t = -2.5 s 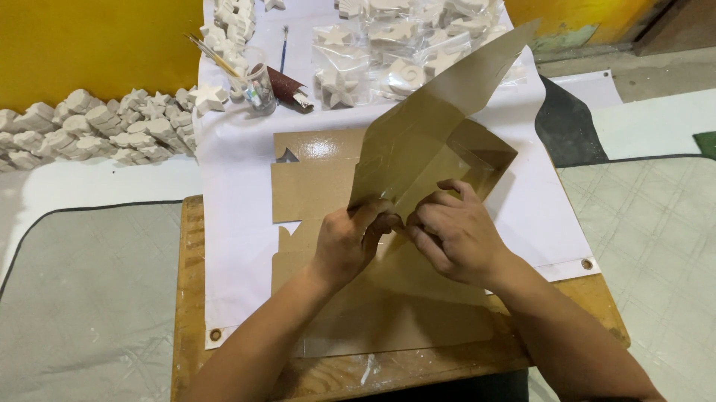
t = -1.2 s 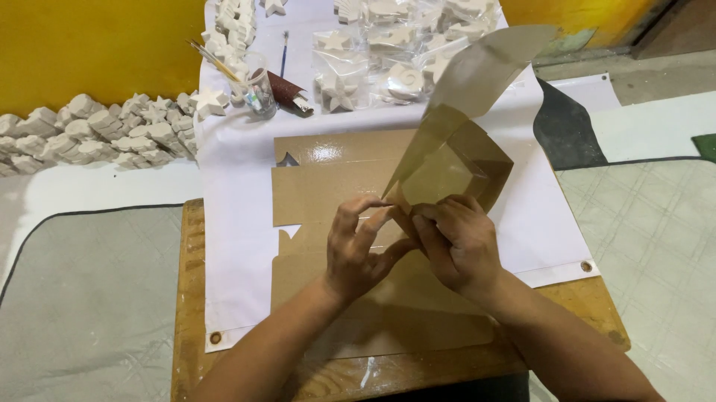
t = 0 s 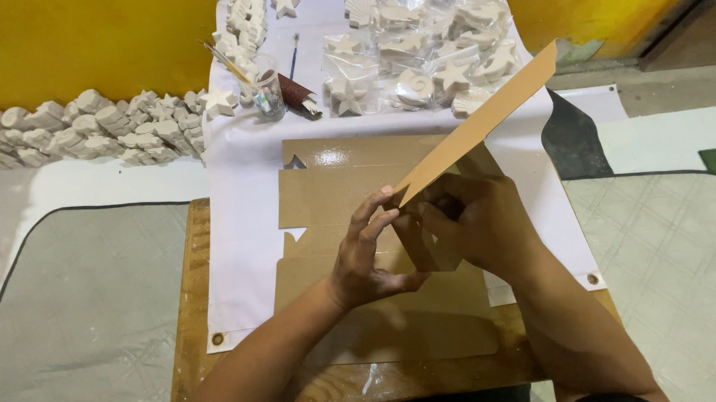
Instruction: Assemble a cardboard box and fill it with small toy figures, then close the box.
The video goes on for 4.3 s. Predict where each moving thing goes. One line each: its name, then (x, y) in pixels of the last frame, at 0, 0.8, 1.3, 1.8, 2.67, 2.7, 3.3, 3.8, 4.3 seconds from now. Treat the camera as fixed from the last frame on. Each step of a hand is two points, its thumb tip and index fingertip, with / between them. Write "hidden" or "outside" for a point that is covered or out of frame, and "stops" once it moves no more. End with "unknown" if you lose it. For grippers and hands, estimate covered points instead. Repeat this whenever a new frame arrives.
brown cardboard box with lid: (453, 184) (457, 184) (455, 186) (452, 185) (467, 184) (467, 187) (446, 183) (398, 161) (391, 167)
left hand: (436, 263)/(398, 212) (427, 260)/(420, 228) (427, 269)/(408, 229) (445, 284)/(391, 208) (428, 258)/(371, 185) (428, 257)/(370, 185) (423, 249)/(372, 177) (371, 230)/(340, 160) (335, 191)/(324, 161)
right hand: (427, 200)/(427, 202) (418, 200)/(431, 215) (409, 216)/(434, 232) (414, 212)/(440, 229) (411, 215)/(433, 228) (409, 214)/(431, 227) (394, 199)/(409, 200) (434, 187)/(447, 177) (397, 226)/(397, 225)

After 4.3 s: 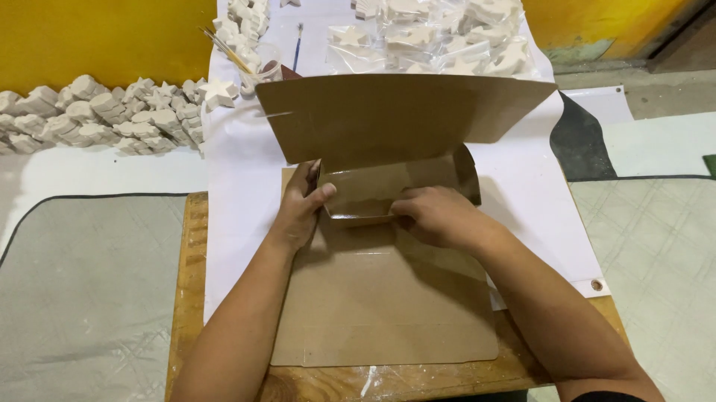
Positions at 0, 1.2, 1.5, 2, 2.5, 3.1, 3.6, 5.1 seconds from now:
brown cardboard box with lid: (397, 162) (390, 189) (390, 202) (388, 207) (389, 218) (400, 238) (398, 243) (407, 265)
left hand: (339, 186)/(328, 155) (322, 189)/(317, 167) (306, 208)/(320, 171) (298, 171)/(305, 149) (302, 174)/(333, 167) (336, 234)/(350, 203) (356, 217)/(354, 205) (369, 230)/(364, 216)
right hand: (401, 223)/(400, 222) (459, 133)/(479, 95) (519, 158)/(494, 172) (453, 281)/(459, 205) (466, 290)/(428, 203) (437, 281)/(409, 201) (413, 251)/(409, 201) (378, 228)/(382, 215)

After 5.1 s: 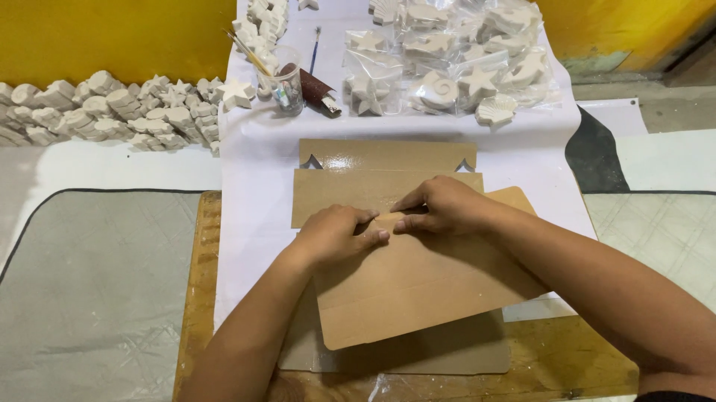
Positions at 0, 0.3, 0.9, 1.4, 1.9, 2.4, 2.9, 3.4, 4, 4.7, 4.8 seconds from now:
left hand: (380, 229)/(375, 216) (378, 249)/(371, 228) (378, 229)/(376, 231) (371, 226)/(370, 227) (383, 220)/(378, 225) (391, 216)/(380, 239) (402, 218)/(389, 233) (394, 213)/(390, 232) (394, 216)/(390, 231) (380, 230)/(372, 222) (364, 240)/(355, 228)
right hand: (389, 228)/(392, 215) (392, 226)/(391, 214) (416, 227)/(408, 209) (419, 219)/(410, 207) (438, 217)/(434, 205) (459, 228)/(450, 206) (450, 215)/(446, 205) (421, 220)/(417, 215) (407, 221)/(405, 219) (476, 204)/(464, 205) (487, 201)/(474, 202)

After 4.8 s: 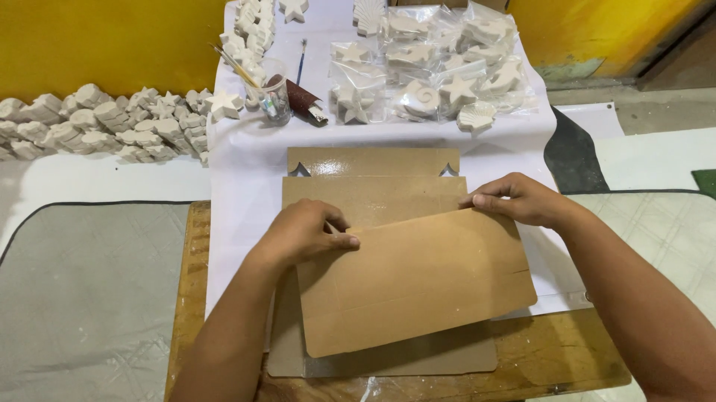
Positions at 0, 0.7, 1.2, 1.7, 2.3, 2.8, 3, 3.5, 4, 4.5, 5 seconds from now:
brown cardboard box with lid: (409, 271) (405, 259) (402, 226) (394, 227) (387, 234) (386, 234) (387, 235) (388, 236) (389, 231) (397, 219) (406, 213)
bagged white spiral shell figure: (418, 98) (418, 98) (418, 98) (418, 98) (418, 98) (418, 98) (403, 98) (406, 96) (419, 74) (503, 115) (369, 228)
left hand: (353, 244)/(345, 233) (338, 213)/(335, 198) (271, 197)/(314, 174) (316, 207)/(317, 188) (306, 218)/(301, 207) (310, 221)/(304, 210) (310, 222)/(305, 210) (311, 224)/(308, 210) (317, 219)/(321, 201) (318, 203)/(310, 211) (333, 202)/(319, 224)
right hand: (472, 203)/(460, 204) (465, 204)/(463, 184) (473, 189)/(461, 174) (469, 186)/(456, 178) (427, 123)/(429, 93) (410, 120)/(414, 83) (408, 124)/(416, 88) (410, 125)/(418, 94) (416, 100)/(427, 75) (507, 184)/(493, 111) (348, 248)/(389, 237)

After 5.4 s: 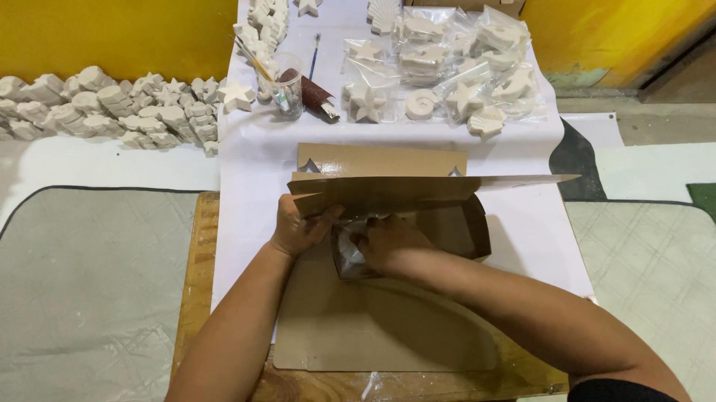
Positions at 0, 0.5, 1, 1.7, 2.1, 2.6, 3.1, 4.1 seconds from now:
brown cardboard box with lid: (408, 214) (404, 232) (403, 239) (401, 236) (402, 238) (403, 235) (401, 220) (408, 223)
bagged white round shell figure: (421, 104) (421, 104) (421, 104) (402, 106) (407, 107) (429, 79) (405, 260) (391, 243)
left hand: (338, 205)/(324, 221) (333, 219)/(335, 211) (334, 224)/(335, 216) (334, 228)/(332, 217) (333, 227)/(332, 217) (325, 219)/(335, 215) (333, 213)/(331, 220) (333, 218)/(338, 218)
right hand: (358, 235)/(376, 241) (442, 206)/(433, 194) (418, 124)/(411, 95) (416, 128)/(409, 105) (415, 128)/(406, 99) (438, 105)/(425, 60) (410, 290)/(410, 250) (382, 243)/(412, 241)

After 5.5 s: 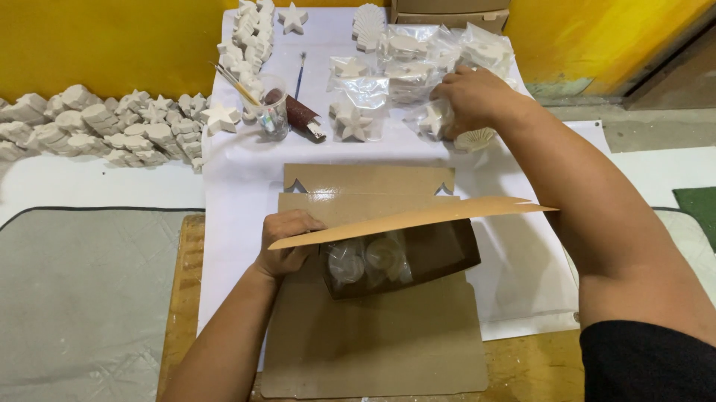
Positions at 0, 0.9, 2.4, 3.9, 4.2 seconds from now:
brown cardboard box with lid: (397, 242) (402, 239) (404, 247) (395, 257) (396, 256)
bagged white star figure: (434, 118) (461, 91) (430, 259) stops
right hand: (444, 140)/(431, 98) (471, 121)/(467, 102) (552, 135)/(550, 126) (476, 73)/(486, 48) (479, 80)/(485, 51)

